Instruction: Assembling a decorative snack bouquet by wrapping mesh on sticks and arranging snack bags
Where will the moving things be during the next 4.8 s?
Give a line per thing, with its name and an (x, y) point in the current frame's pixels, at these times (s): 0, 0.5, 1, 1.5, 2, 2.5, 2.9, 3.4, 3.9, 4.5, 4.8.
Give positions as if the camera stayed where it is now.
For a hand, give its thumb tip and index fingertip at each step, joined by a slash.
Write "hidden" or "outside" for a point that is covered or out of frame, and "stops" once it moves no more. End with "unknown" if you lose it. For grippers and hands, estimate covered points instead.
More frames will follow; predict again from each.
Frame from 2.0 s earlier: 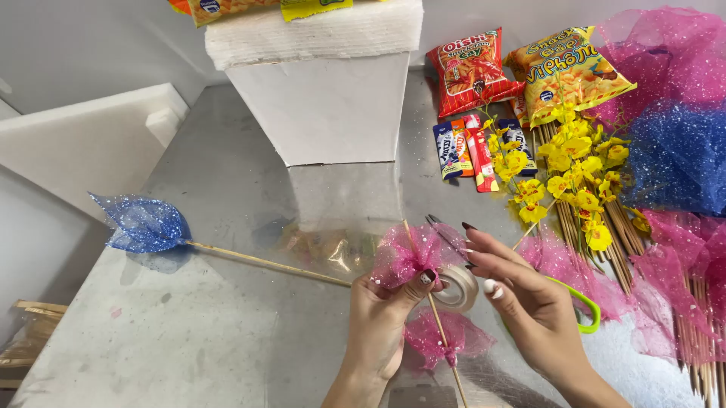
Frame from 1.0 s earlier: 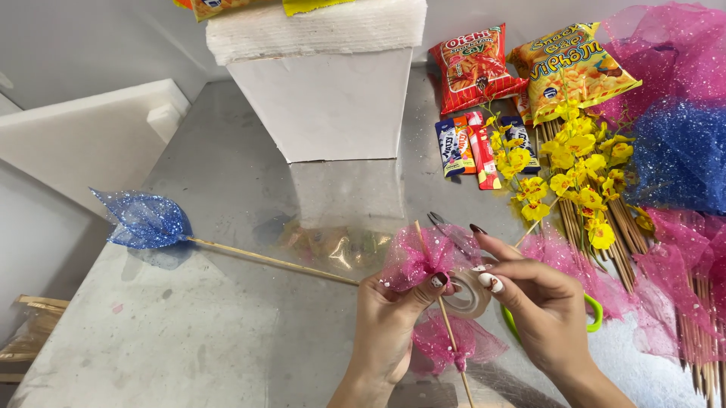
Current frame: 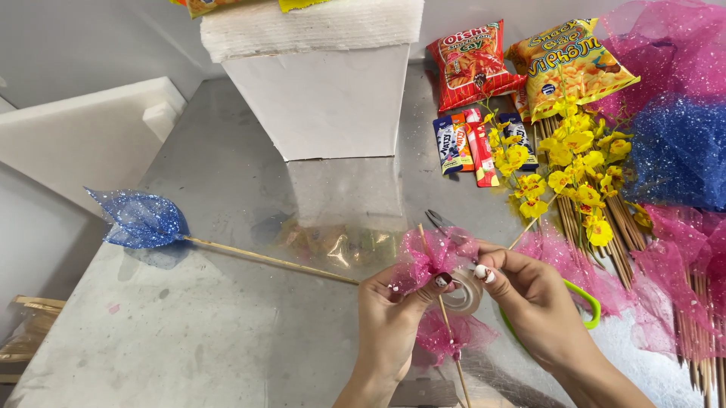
wooden stick with pink glitter mesh: (444, 312) (440, 308) (445, 311) (441, 310) (444, 311) (443, 310) (425, 305) (443, 311) (440, 312) (437, 319) (433, 330)
roll of clear tape: (459, 291) (456, 282) (461, 288) (458, 285) (459, 286) (458, 287) (435, 275) (458, 285) (465, 284) (472, 339) (491, 358)
left hand: (453, 277)/(447, 275) (436, 269)/(437, 269) (443, 273)/(444, 275) (443, 274)/(439, 274) (449, 275)/(445, 274) (451, 274)/(447, 271) (412, 259)/(413, 259) (434, 265)/(435, 269) (438, 273)/(441, 265) (452, 294)/(454, 286) (456, 303)/(440, 287)
right hand: (481, 270)/(474, 282) (496, 264)/(471, 246) (485, 274)/(478, 267) (493, 263)/(484, 256) (483, 272)/(480, 268) (478, 261)/(463, 270) (530, 263)/(521, 271) (488, 270)/(480, 264) (521, 290)/(510, 292) (510, 333)/(503, 339) (487, 336)/(488, 341)

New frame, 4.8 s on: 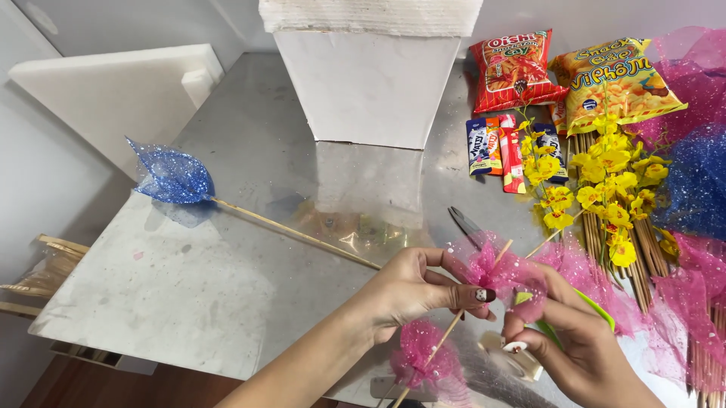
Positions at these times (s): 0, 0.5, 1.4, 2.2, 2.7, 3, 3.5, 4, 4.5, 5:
wooden stick with pink glitter mesh: (455, 321) (463, 338) (463, 350) (465, 350) (461, 339) (456, 337) (460, 344) (458, 349) (452, 385) (440, 350)
roll of clear tape: (510, 356) (522, 349) (510, 350) (522, 351) (511, 340) (516, 344) (514, 356) (494, 370) (485, 321) (478, 290)
left hand: (483, 297)/(467, 280) (499, 310)/(491, 310) (493, 330)/(506, 321) (505, 331)/(517, 327) (487, 316)/(488, 306) (486, 314)/(480, 312) (485, 328)/(483, 323) (486, 335)/(488, 328) (493, 374)/(487, 368) (472, 324)/(468, 322)
right hand: (509, 333)/(509, 339) (527, 319)/(512, 325) (517, 311)/(507, 311) (514, 312)/(506, 248) (521, 330)/(489, 314) (514, 335)/(492, 314) (507, 369)/(502, 339) (493, 357)/(467, 333) (491, 313)/(474, 308) (482, 296)/(467, 287)

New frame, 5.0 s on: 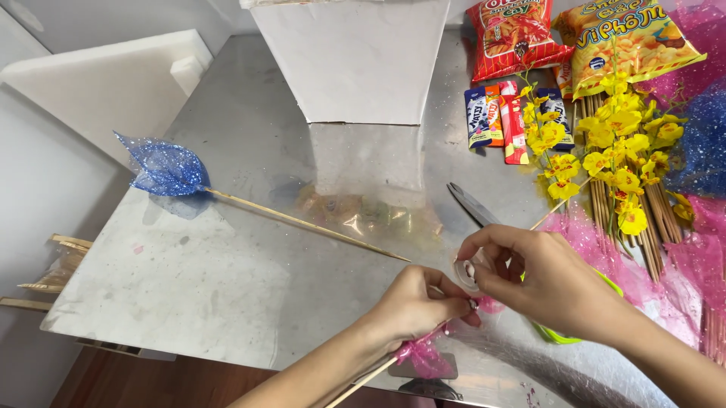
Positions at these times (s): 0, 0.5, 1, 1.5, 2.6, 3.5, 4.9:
wooden stick with pink glitter mesh: (438, 332) (434, 325) (428, 308) (429, 304) (455, 319) (460, 328) (465, 324)
roll of clear tape: (474, 270) (469, 267) (488, 290) (548, 336) (590, 336) (571, 348) hidden
left hand: (470, 305)/(466, 303) (470, 286)/(458, 284) (458, 270)/(440, 254) (446, 262)/(425, 252) (479, 294)/(486, 287) (476, 294)/(485, 276) (477, 287)/(491, 292)
right hand: (478, 277)/(462, 268) (480, 274)/(463, 263) (491, 303)/(476, 300) (534, 338)/(515, 313) (561, 317)/(534, 301) (532, 330)/(516, 301) (536, 334)/(508, 305)

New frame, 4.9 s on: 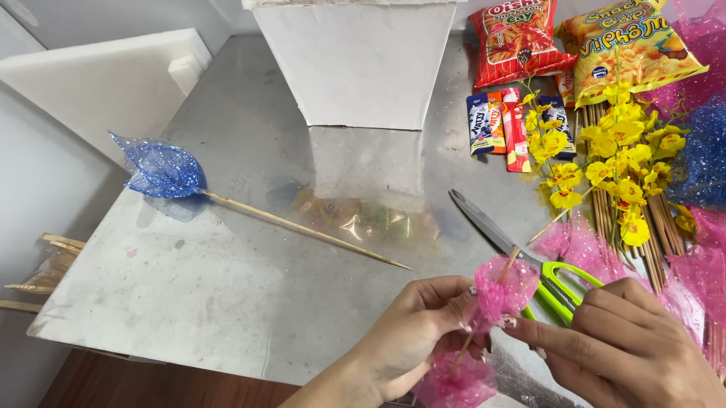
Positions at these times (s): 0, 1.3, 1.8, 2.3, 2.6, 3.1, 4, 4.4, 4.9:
wooden stick with pink glitter mesh: (470, 338) (466, 356) (472, 335) (491, 350) (496, 343) (505, 358) (495, 345) (502, 373) (506, 359)
roll of clear tape: hidden (578, 374) (567, 340) (600, 347) (593, 337) (585, 339) (576, 344) (592, 347) (612, 350)
left hand: (483, 299)/(496, 304) (486, 336)/(502, 327) (490, 302)/(497, 329) (505, 328)/(519, 321) (511, 320)/(521, 327) (520, 328)/(530, 347) (500, 312)/(513, 331) (523, 346)/(526, 368) (525, 334)/(510, 335)
right hand: (543, 349)/(515, 319) (524, 367)/(528, 325) (526, 330)/(534, 292) (535, 336)/(540, 315) (538, 336)/(540, 310) (525, 321)/(540, 324) (526, 342)/(519, 316) (547, 377)/(559, 330) (552, 355)/(554, 327)

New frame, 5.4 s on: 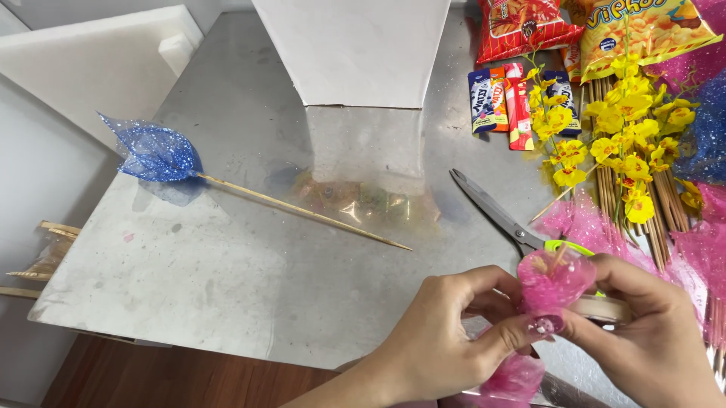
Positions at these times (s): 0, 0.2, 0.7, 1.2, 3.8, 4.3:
wooden stick with pink glitter mesh: (525, 338) (521, 341) (487, 326) (441, 292) (430, 284) (423, 282)
roll of clear tape: (597, 308) (592, 305) (573, 312) (501, 274) (467, 249) (467, 249)
green-handled scissors: (532, 243) (532, 243) (532, 243) (532, 243) hidden (532, 363)
left hand: (544, 325)/(537, 312) (534, 333)/(529, 323) (505, 280)/(499, 306) (468, 254)/(459, 277) (433, 233)/(434, 250) (425, 231)/(430, 239)
right hand: (546, 317)/(559, 295) (537, 319)/(546, 291) (541, 319)/(554, 299) (504, 288)/(501, 265) unknown

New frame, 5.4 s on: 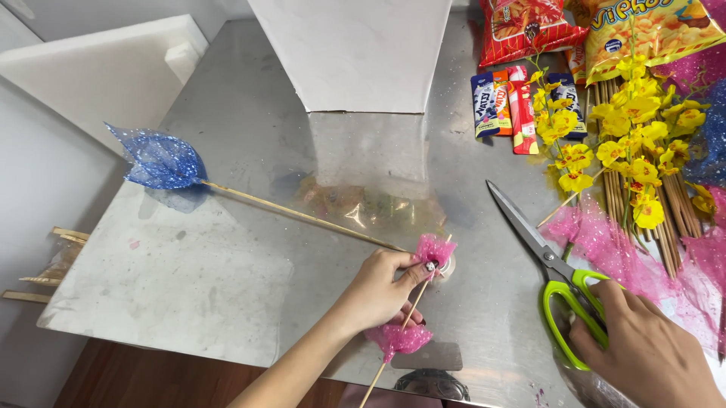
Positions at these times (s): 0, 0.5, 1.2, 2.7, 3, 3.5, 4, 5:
wooden stick with pink glitter mesh: (410, 314) (434, 314) (515, 334) (466, 279) (474, 284) (499, 266) (513, 261) (509, 257)
left hand: (429, 268)/(431, 283) (442, 257)/(456, 260) (525, 298)/(541, 304) (448, 237)/(457, 226) (464, 248)/(473, 248) (443, 273)/(485, 249) (499, 314)/(490, 260) (486, 290)/(486, 278)
right hand: (573, 326)/(600, 303) (579, 319)/(587, 279) (526, 305)/(526, 288) (478, 349)/(469, 360) (481, 342)/(476, 352) (494, 333)/(490, 351) (498, 322)/(483, 340) (534, 244)/(537, 257)

